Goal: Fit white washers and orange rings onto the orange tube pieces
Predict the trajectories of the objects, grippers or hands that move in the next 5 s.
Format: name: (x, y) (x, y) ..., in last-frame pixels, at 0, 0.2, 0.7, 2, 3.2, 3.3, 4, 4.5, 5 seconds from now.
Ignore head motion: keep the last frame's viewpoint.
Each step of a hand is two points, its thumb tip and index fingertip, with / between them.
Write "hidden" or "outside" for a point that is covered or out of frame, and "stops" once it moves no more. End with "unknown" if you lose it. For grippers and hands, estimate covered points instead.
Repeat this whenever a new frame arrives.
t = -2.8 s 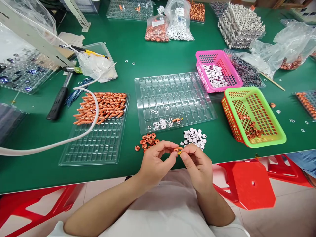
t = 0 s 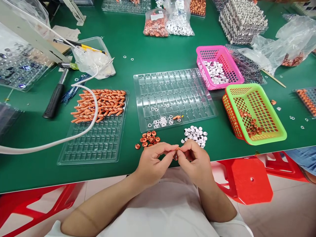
orange tube piece: (178, 149) (178, 150) (177, 150) (173, 155) (174, 152) (174, 151) (174, 147) stops
orange ring cap: (176, 157) (176, 158) (175, 157) (175, 163) (177, 160) (178, 160) (172, 157) (172, 157) (171, 154)
left hand: (174, 152)/(181, 151) (174, 153)/(180, 152) (174, 152)/(178, 153) (173, 160)/(173, 153) (176, 156)/(175, 150) (176, 155)/(175, 151) (170, 154)/(174, 151) (168, 153)/(173, 151) (168, 153)/(171, 152)
right hand: (179, 152)/(181, 155) (179, 153)/(182, 156) (179, 153)/(180, 157) (176, 157)/(175, 160) (179, 153)/(177, 156) stops

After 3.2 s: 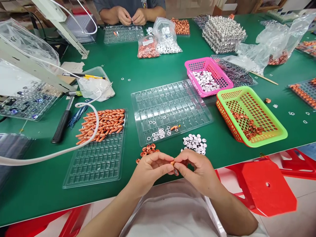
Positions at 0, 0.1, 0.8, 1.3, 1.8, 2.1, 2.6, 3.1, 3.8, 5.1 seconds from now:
orange tube piece: (172, 163) (173, 163) (172, 158) (170, 159) (171, 157) (171, 155) (174, 152) (175, 152) (178, 151) hidden
orange ring cap: (176, 172) (177, 171) (171, 169) (171, 169) (170, 166) (169, 164) (173, 158) (175, 158) (177, 157) (170, 169)
left hand: (174, 167)/(173, 162) (174, 167)/(173, 163) (169, 166)/(173, 163) (167, 165)/(172, 162) (168, 165)/(170, 164) (168, 161)/(169, 160) (170, 159)/(173, 156) (171, 159)/(174, 156) (174, 159)/(179, 153) (166, 171)/(171, 171)
right hand: (177, 164)/(175, 167) (177, 164)/(175, 167) (175, 165)/(176, 169) (174, 164)/(174, 168) (172, 164)/(174, 168) (177, 163)/(175, 165) (177, 168)/(176, 161) (177, 163)/(176, 160) (181, 161)/(176, 155) (174, 170)/(170, 164)

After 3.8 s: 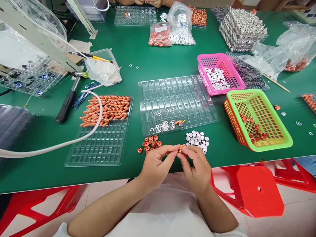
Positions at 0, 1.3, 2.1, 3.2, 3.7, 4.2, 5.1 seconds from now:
orange ring cap: (180, 151) (172, 161) (175, 159) (174, 161) (175, 161) (175, 164) (174, 161)
left hand: (176, 152)/(182, 147) (168, 163)/(174, 163) (167, 162)/(176, 161) (166, 162)/(175, 162) (167, 163)/(176, 162) (166, 165)/(177, 165) (166, 165)/(174, 163)
right hand: (183, 155)/(180, 149) (176, 163)/(173, 156) (179, 160)/(177, 154) (177, 164)/(176, 157) (177, 164)/(177, 158) (177, 166)/(174, 161) (178, 165)/(175, 158)

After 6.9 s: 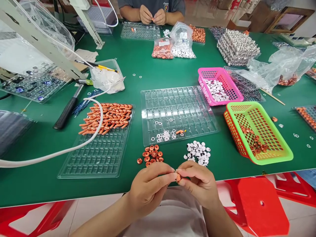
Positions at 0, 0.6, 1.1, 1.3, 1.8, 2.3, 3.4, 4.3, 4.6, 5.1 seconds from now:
left hand: (167, 177)/(180, 177) (168, 177)/(180, 176) (166, 178)/(179, 176) (166, 178)/(179, 176) (167, 178)/(180, 177) (166, 174)/(179, 174) (164, 180)/(179, 178) (169, 185)/(180, 184) stops
right hand: (180, 184)/(180, 175) (180, 181)/(177, 172) (179, 182)/(176, 172) (179, 182)/(177, 172) (179, 182)/(177, 173) (179, 178)/(178, 168) (180, 181)/(176, 172) (182, 187)/(179, 177) stops

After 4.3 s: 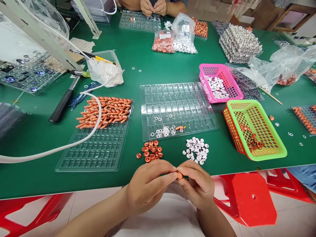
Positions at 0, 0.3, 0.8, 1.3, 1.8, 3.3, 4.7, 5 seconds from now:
orange ring cap: (179, 175) (179, 176) (179, 176) (179, 176) (179, 175) (176, 171) (173, 165) (173, 166)
left hand: (169, 179)/(180, 178) (169, 179)/(181, 177) (169, 178)/(181, 178) (168, 177)/(179, 177) (168, 175)/(179, 177) (169, 172)/(178, 169) (172, 162)/(174, 159) (172, 162)/(174, 160)
right hand: (181, 181)/(179, 171) (182, 180)/(180, 170) (179, 182)/(179, 171) (179, 183)/(179, 171) (178, 185)/(181, 172) (177, 177)/(179, 168) (175, 170)/(173, 165) (174, 170)/(174, 164)

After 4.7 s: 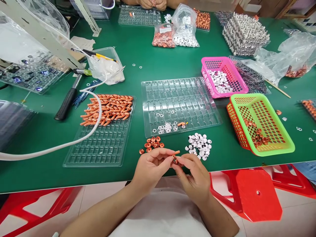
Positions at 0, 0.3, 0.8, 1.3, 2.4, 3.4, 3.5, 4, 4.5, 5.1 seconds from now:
orange ring cap: (175, 161) (175, 161) (179, 159) (178, 159) (176, 160) (176, 158) (176, 158) (180, 156) (179, 158) (182, 156)
left hand: (175, 157)/(176, 155) (175, 158)/(176, 156) (175, 158)/(177, 156) (174, 159)/(176, 156) (175, 159)/(176, 157) (174, 157)/(177, 156) (173, 157)/(177, 156) (176, 156)/(182, 152) (176, 157)/(181, 155) (178, 158)/(184, 153)
right hand: (177, 165)/(175, 160) (177, 165)/(176, 160) (180, 162)/(179, 158) (179, 163)/(178, 158) (178, 165)/(177, 160) (179, 163)/(176, 158) (180, 163)/(177, 158) (183, 162)/(180, 156) (182, 162)/(178, 157) (184, 161)/(182, 155)

